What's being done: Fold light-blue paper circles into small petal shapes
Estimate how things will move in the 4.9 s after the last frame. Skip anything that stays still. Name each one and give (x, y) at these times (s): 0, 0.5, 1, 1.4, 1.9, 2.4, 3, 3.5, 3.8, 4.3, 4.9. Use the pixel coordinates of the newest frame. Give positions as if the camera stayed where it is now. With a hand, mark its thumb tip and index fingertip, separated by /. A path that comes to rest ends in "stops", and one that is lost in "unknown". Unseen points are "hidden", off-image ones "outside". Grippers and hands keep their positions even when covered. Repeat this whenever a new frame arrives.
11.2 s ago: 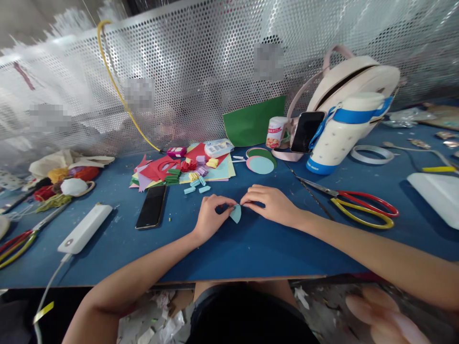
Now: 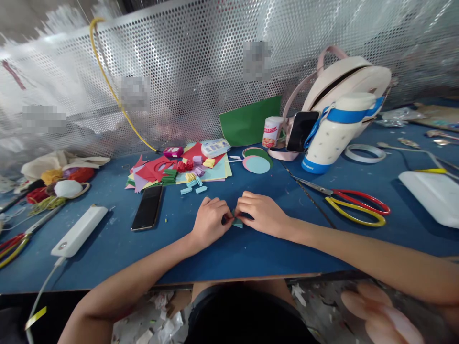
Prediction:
left hand: (229, 216)/(228, 220) (229, 217)/(229, 221) (226, 216)/(230, 221) (227, 216)/(227, 225) (226, 224)/(229, 226) (227, 226)/(233, 227) (226, 228)/(239, 218) (225, 229)/(240, 219) (225, 229)/(238, 219) (227, 224)/(228, 228) (225, 221)/(228, 225)
right hand: (238, 213)/(240, 218) (239, 213)/(242, 219) (239, 213)/(242, 219) (239, 217)/(245, 223) (184, 200)/(178, 204) (155, 203)/(144, 206) (138, 216)/(144, 183) (142, 220)/(144, 182) (143, 221)/(144, 182) (154, 194)/(148, 189) (212, 198)/(203, 204)

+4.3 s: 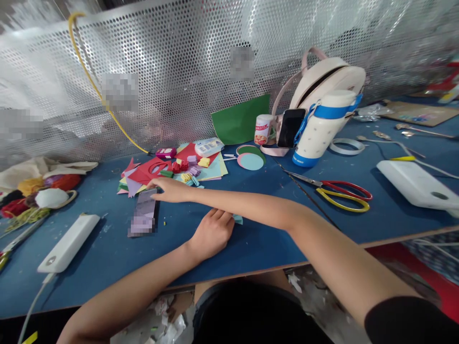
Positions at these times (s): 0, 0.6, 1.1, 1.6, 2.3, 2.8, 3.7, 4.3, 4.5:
light-blue folded paper piece: (238, 219) (237, 219) (237, 218) (237, 217) (238, 217) (233, 215) (234, 230) stops
left hand: (227, 222)/(228, 226) (225, 219)/(227, 223) (223, 221)/(228, 224) (224, 220)/(227, 224) (232, 215)/(230, 216) (225, 211)/(224, 211) (228, 225)/(225, 226) stops
right hand: (150, 198)/(144, 192) (211, 197)/(203, 204) (161, 226)/(153, 225) (165, 222)/(154, 219) (239, 204)/(236, 205) (230, 203)/(234, 206) (159, 194)/(149, 195) (160, 193)/(154, 196) (159, 195)/(154, 198)

